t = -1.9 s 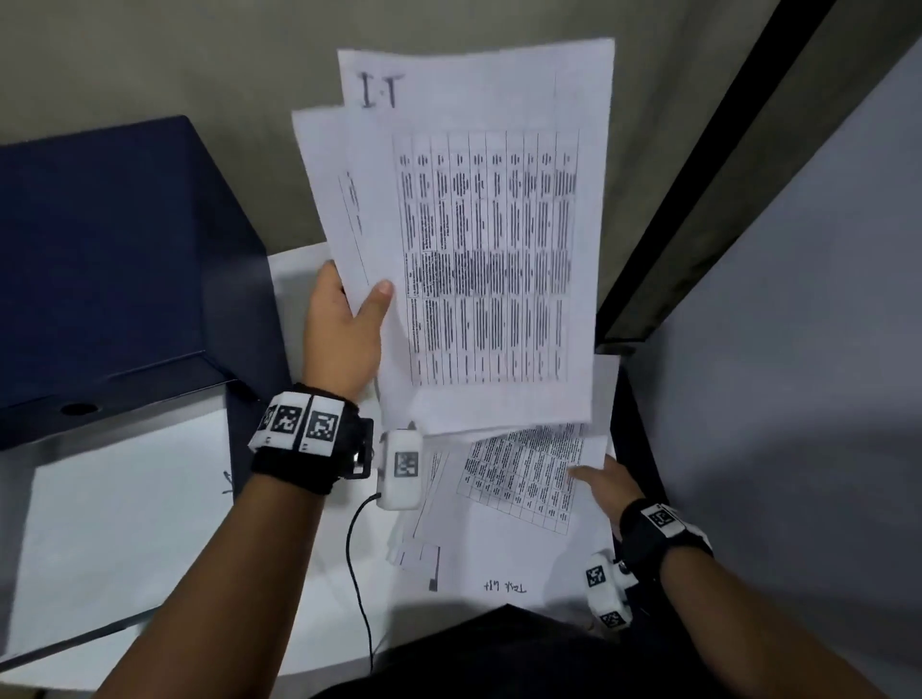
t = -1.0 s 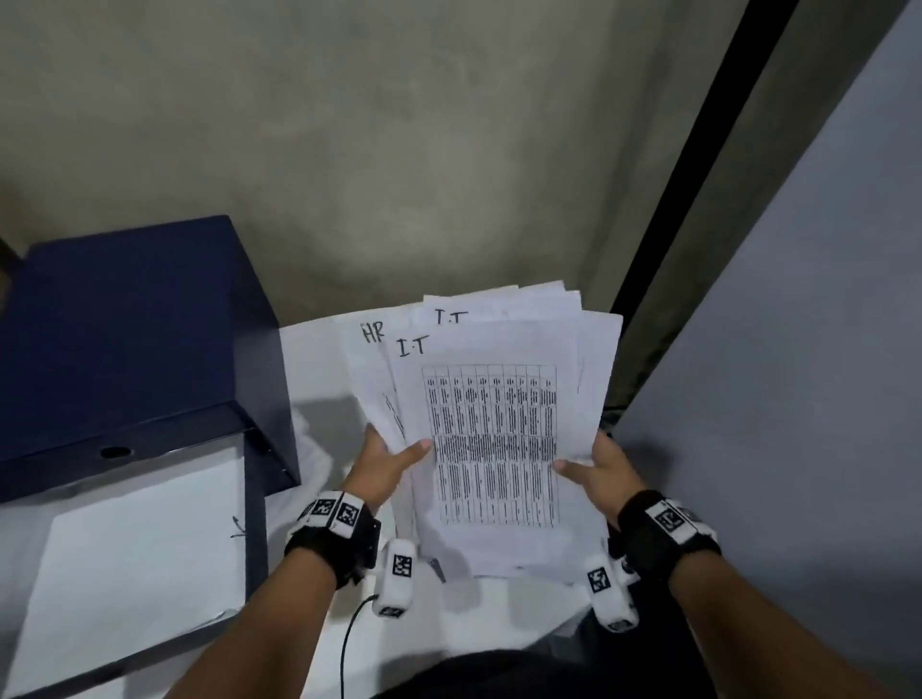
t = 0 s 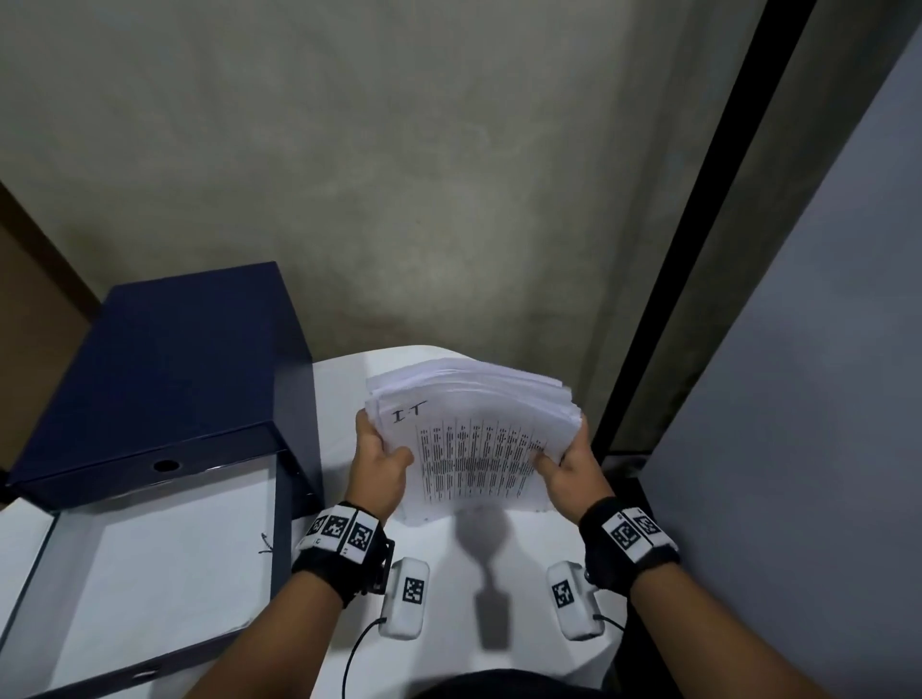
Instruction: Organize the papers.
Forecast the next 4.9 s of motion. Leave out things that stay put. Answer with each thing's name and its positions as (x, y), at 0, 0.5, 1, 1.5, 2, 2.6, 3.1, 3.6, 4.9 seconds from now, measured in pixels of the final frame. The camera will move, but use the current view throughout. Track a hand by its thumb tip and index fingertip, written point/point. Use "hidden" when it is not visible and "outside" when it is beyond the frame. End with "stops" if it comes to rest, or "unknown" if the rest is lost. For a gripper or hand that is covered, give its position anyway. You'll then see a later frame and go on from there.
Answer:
stack of printed white papers: (475, 447) (469, 463) (465, 456) (466, 459) (471, 446) (474, 453) (476, 454) (477, 443) (494, 487)
left hand: (406, 456)/(399, 413) (405, 423)/(383, 389) (391, 386)/(387, 378) (401, 464)/(388, 414) (412, 446)/(395, 405) (410, 454)/(409, 412) (444, 425)/(446, 379) (374, 441)/(375, 410) (399, 436)/(400, 446)
right hand: (535, 454)/(549, 411) (532, 424)/(551, 395) (544, 388)/(533, 395) (531, 465)/(541, 420) (531, 453)/(544, 420) (533, 452)/(550, 420) (538, 415)/(498, 380) (578, 444)/(586, 408) (593, 450)/(592, 458)

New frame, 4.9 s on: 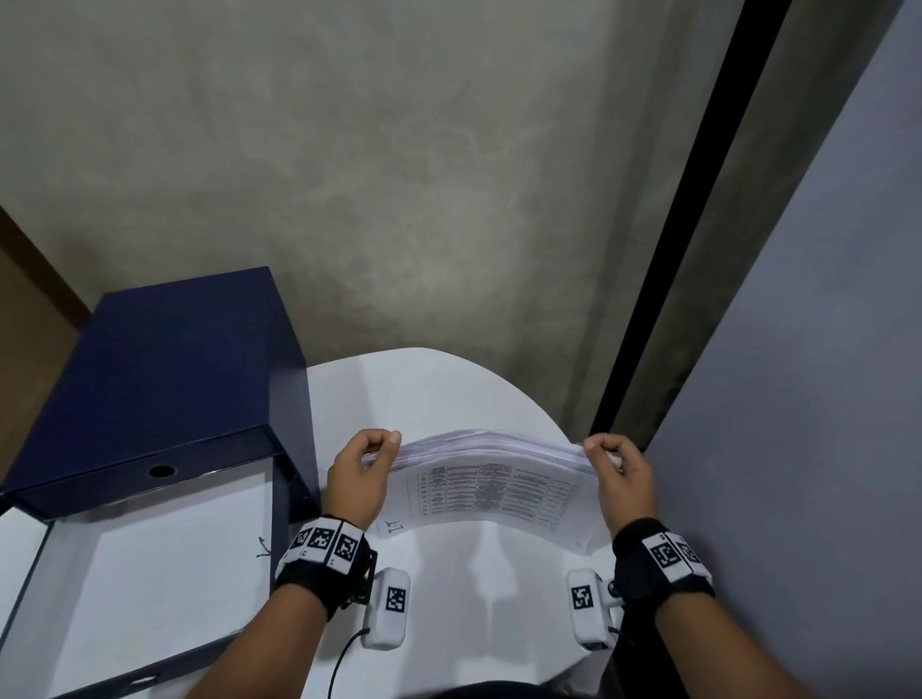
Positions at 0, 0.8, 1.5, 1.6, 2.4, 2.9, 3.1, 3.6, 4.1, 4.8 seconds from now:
stack of printed white papers: (490, 484) (491, 478) (482, 469) (485, 448) (478, 454) (473, 455) (476, 453) (476, 445) (474, 455) (488, 436)
left hand: (395, 437)/(396, 446) (423, 461)/(406, 442) (445, 420)/(467, 406) (423, 400)/(427, 373) (410, 435)/(401, 399) (406, 421)/(407, 408) (424, 440)/(397, 401) (414, 396)/(408, 379) (418, 425)/(400, 399) (414, 415)/(418, 409)
right hand: (586, 445)/(585, 453) (587, 444)/(583, 446) (498, 440)/(479, 418) (522, 417)/(506, 409) (539, 440)/(548, 401) (531, 418)/(532, 399) (527, 432)/(537, 404) (544, 408)/(546, 386) (540, 433)/(545, 402) (393, 462)/(390, 374)

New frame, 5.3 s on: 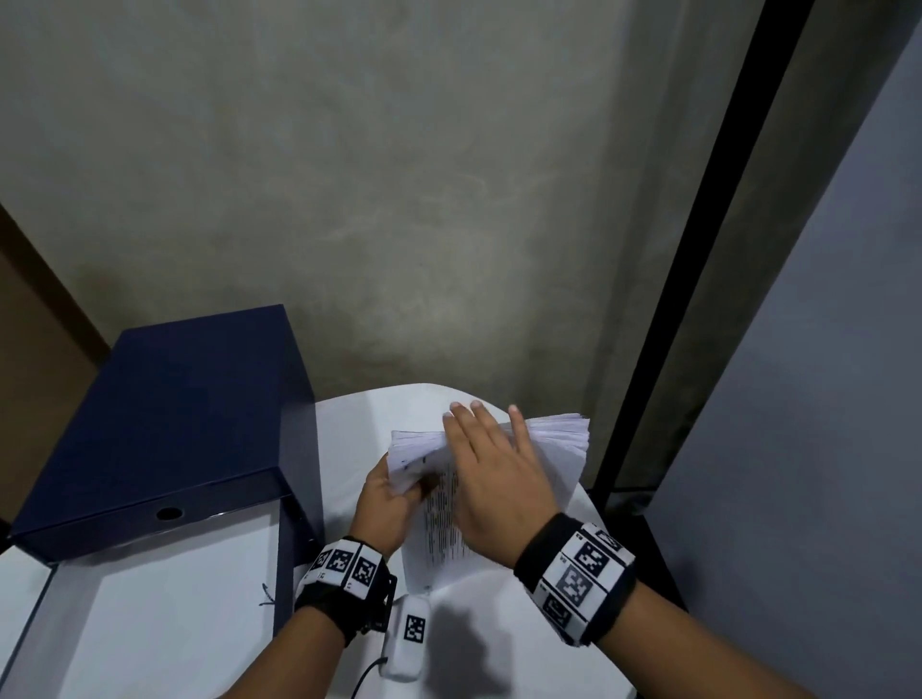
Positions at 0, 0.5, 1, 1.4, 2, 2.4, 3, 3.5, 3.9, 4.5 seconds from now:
stack of printed white papers: (487, 487) (483, 518) (471, 489) (458, 483) (466, 494) (466, 497) (466, 500) (484, 500) (495, 487) (493, 529)
left hand: (433, 479)/(436, 452) (427, 475)/(421, 450) (422, 472)/(406, 448) (399, 465)/(392, 457) (394, 425)/(393, 428) (394, 424)/(392, 424) (406, 465)/(368, 427) (408, 455)/(414, 428) (388, 476)/(381, 442) (403, 510)/(389, 505)
right hand: (457, 485)/(451, 415) (548, 459)/(550, 434) (528, 483)/(533, 449) (516, 465)/(521, 448) (534, 426)/(534, 427) (529, 433)/(534, 428) (523, 456)/(524, 434) (550, 440)/(596, 383) (583, 469)/(586, 449) (577, 527)/(583, 503)

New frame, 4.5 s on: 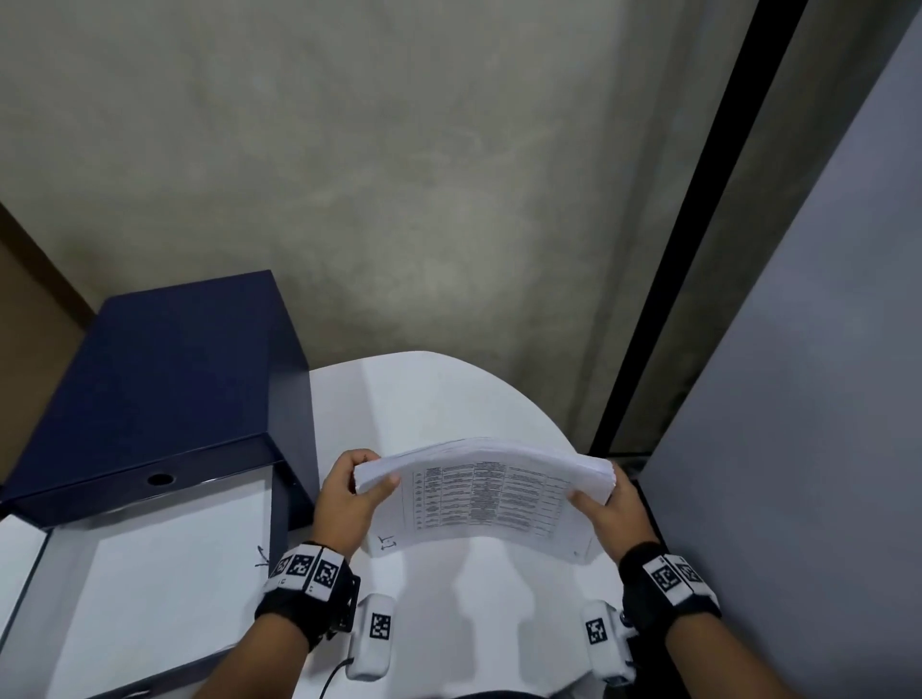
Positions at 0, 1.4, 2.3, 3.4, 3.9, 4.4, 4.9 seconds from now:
stack of printed white papers: (486, 493) (470, 482) (465, 460) (466, 452) (461, 458) (463, 468) (465, 449)
left hand: (395, 474)/(381, 470) (423, 435)/(453, 412) (406, 437)/(392, 415) (399, 430)/(388, 410) (405, 423)/(392, 402) (406, 417)/(393, 396) (414, 435)/(400, 416)
right hand: (569, 491)/(575, 467) (490, 447)/(470, 424) (526, 443)/(532, 415) (370, 446)/(379, 373) (424, 437)/(429, 365) (524, 429)/(521, 409) (511, 424)/(516, 400)

